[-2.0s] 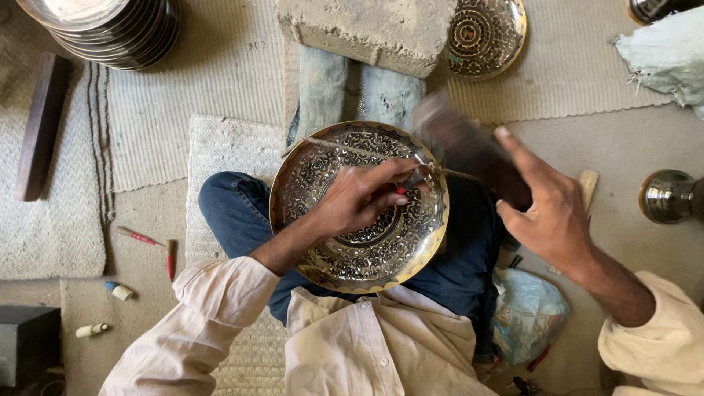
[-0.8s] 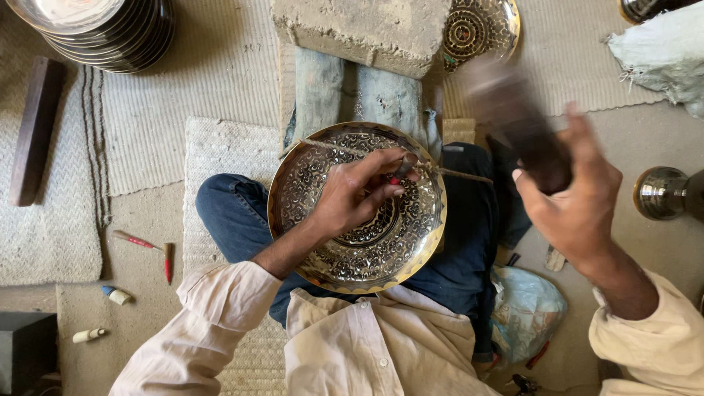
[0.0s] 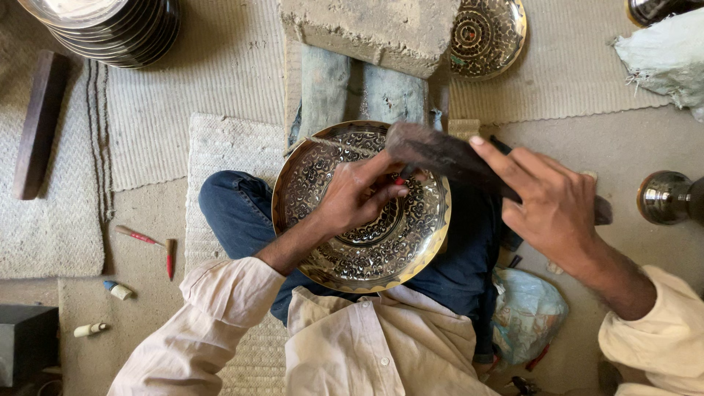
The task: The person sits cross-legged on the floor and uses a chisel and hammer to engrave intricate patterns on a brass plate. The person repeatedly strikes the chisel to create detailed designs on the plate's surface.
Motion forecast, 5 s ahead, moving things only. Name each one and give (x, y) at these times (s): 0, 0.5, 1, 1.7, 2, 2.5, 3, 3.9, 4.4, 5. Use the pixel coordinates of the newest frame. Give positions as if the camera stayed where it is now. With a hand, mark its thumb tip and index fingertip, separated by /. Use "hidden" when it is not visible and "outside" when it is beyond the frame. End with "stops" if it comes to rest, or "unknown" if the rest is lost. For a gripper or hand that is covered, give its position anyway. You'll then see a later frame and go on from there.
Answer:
dark wooden mallet stick: (484, 168) (488, 150) (487, 149) (484, 161) (557, 104) (477, 151) (500, 116) (484, 150) (489, 162) (579, 224)
small chisel with red band: (403, 176) (405, 175) (405, 174) (394, 168) (397, 167) (398, 168) (399, 166) (398, 168) (395, 171) (416, 188)
left hand: (405, 190)/(413, 159) (404, 190)/(408, 151) (402, 189)/(409, 150) (398, 178)/(393, 143) (398, 181)/(399, 144) (398, 180)/(400, 146) (398, 180)/(400, 144) (399, 181)/(397, 145) (399, 186)/(403, 149) (409, 206)/(425, 167)
right hand: (514, 196)/(482, 138) (504, 191)/(512, 116) (507, 187)/(500, 120) (516, 184)/(483, 128) (508, 169)/(531, 112) (503, 177)/(482, 116) (496, 175)/(515, 88) (520, 176)/(482, 117) (484, 193)/(515, 137) (515, 249)/(569, 227)

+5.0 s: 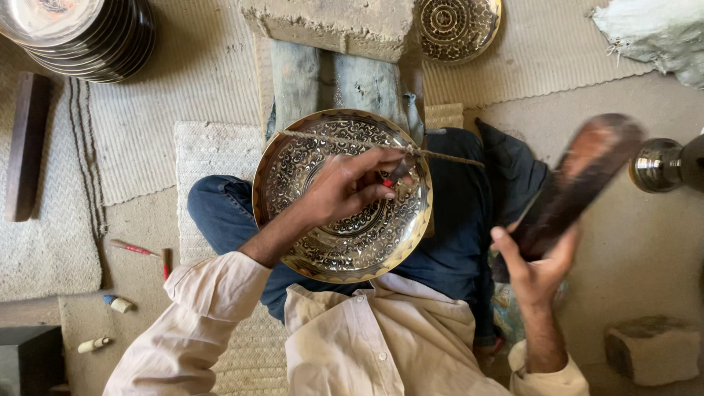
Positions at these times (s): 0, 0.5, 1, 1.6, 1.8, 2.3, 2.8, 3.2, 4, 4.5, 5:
dark wooden mallet stick: (563, 196) (496, 161) (470, 148) (499, 131) (476, 142) (488, 143) (462, 170) (484, 147) (502, 164) (517, 188) (500, 154)
small chisel with red band: (396, 175) (397, 177) (395, 176) (396, 176) (394, 179) (394, 179) (391, 175) (392, 175) (392, 191) (355, 163) (370, 172)
left hand: (391, 194)/(403, 153) (393, 194)/(403, 156) (394, 194)/(402, 153) (395, 193)/(402, 154) (394, 194)/(402, 156) (391, 196)/(402, 157) (391, 192)/(398, 153) (391, 192)/(396, 155) (388, 204)/(400, 172) (357, 181)/(356, 141) (366, 193)/(374, 150)
right hand: (503, 228)/(553, 200) (482, 210)/(511, 149) (480, 199)/(477, 133) (475, 198)/(506, 121) (474, 197)/(495, 122) (482, 203)/(487, 140) (489, 204)/(487, 142) (487, 195)/(502, 133) (493, 196)/(505, 149) (453, 210)/(483, 191) (458, 200)/(486, 175)

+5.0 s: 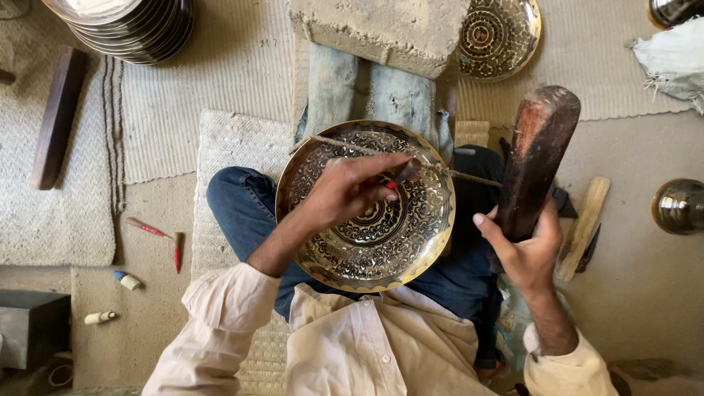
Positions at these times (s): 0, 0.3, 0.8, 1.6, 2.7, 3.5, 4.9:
dark wooden mallet stick: (530, 176) (599, 180) (469, 182) (488, 147) (485, 119) (463, 129) (456, 141)
small chisel with red band: (398, 179) (399, 180) (398, 181) (394, 176) (385, 171) (379, 169) (368, 169)
left hand: (391, 199)/(405, 158) (396, 198)/(414, 154) (394, 196)/(413, 164) (392, 194)/(405, 150) (384, 187)/(392, 144) (379, 188)/(378, 143) (376, 183)/(369, 149)
right hand: (482, 216)/(513, 195) (519, 213)/(607, 166) (491, 211)/(501, 151) (489, 200)/(502, 125) (490, 179)/(487, 102) (479, 172)/(461, 96) (465, 157)/(426, 95)

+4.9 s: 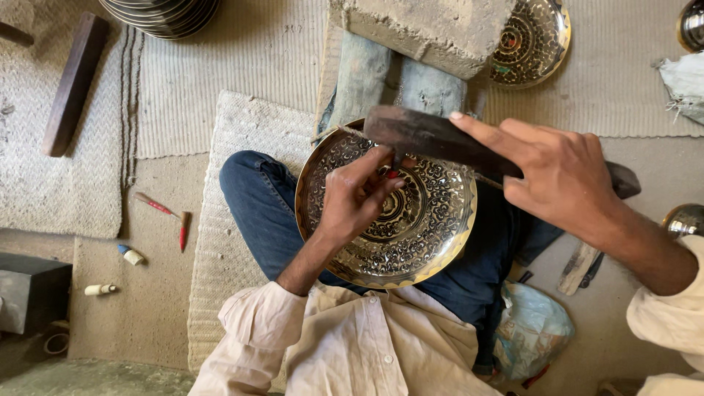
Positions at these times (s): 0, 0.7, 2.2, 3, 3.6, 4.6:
dark wooden mallet stick: (489, 150) (478, 139) (468, 126) (464, 114) (486, 127) (456, 106)
small chisel with red band: (394, 168) (390, 168) (377, 169) (373, 172) (370, 172) (364, 174)
left hand: (400, 183)/(398, 148) (397, 182)/(387, 140) (386, 183)/(371, 145) (382, 185)/(364, 148) (381, 183)/(356, 147) (376, 182)/(357, 150)
right hand: (495, 167)/(466, 101) (495, 157)/(460, 95) (496, 145)/(437, 99) (496, 140)/(433, 79) (491, 134)/(425, 94) (483, 133)/(418, 82)

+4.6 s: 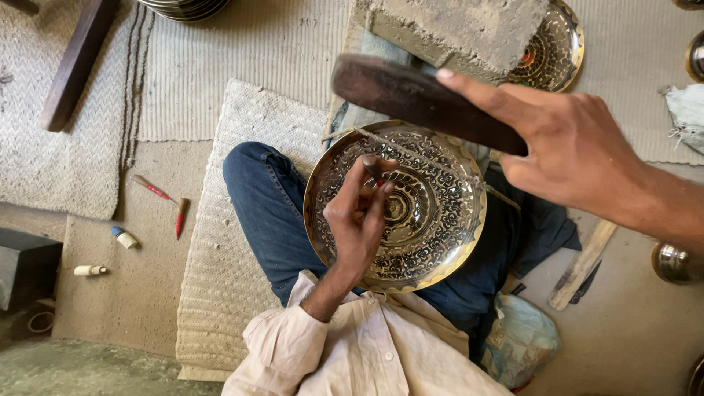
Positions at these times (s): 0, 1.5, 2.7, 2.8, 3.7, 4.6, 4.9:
dark wooden mallet stick: (479, 116) (491, 131) (525, 239) (523, 228) (498, 252) (527, 274) (607, 316)
small chisel with red band: (376, 175) (375, 175) (352, 210) (360, 224) (366, 218) (411, 241) (413, 241)
engraved black and brass plate: (395, 206) (395, 206) (387, 216) (388, 217) (392, 222) stops
left hand: (387, 184)/(372, 150) (387, 183)/(370, 154) (359, 217)/(358, 202) (365, 234)/(362, 215) (364, 220)/(370, 205) (406, 256)/(433, 227) (406, 256)/(432, 225)
right hand: (501, 144)/(444, 87) (509, 149)/(432, 104) (474, 251)/(526, 221) (477, 244)/(523, 210) (456, 268)/(484, 249) (484, 290)/(534, 269) (510, 301)/(588, 289)

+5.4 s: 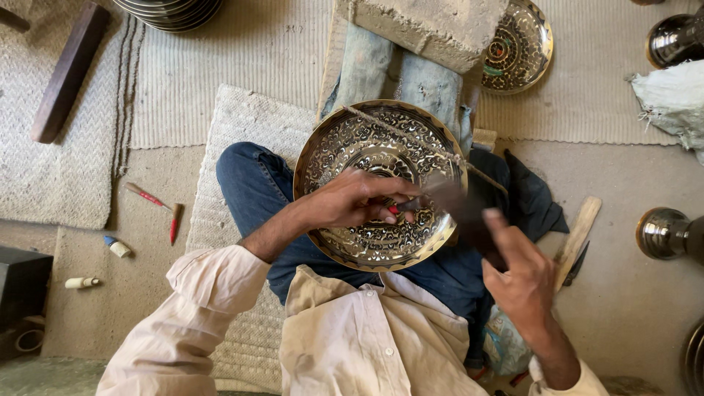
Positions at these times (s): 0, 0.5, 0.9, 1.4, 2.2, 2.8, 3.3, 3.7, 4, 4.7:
dark wooden mallet stick: (475, 225) (503, 216) (505, 215) (486, 218) (488, 212) (512, 201) (481, 198) (480, 197) (510, 190) (483, 205)
left hand: (397, 221)/(422, 192) (397, 224)/(422, 192) (397, 224)/(422, 193) (397, 223)/(425, 193) (399, 208)/(420, 176) stops
right hand: (488, 253)/(500, 208) (493, 251)/(512, 200) (497, 254)/(508, 199) (501, 252)/(508, 197) (507, 243)/(516, 197) (490, 241)/(510, 189) (494, 233)/(514, 171) (489, 234)/(508, 172) (494, 236)/(510, 177) (494, 236)/(514, 177)

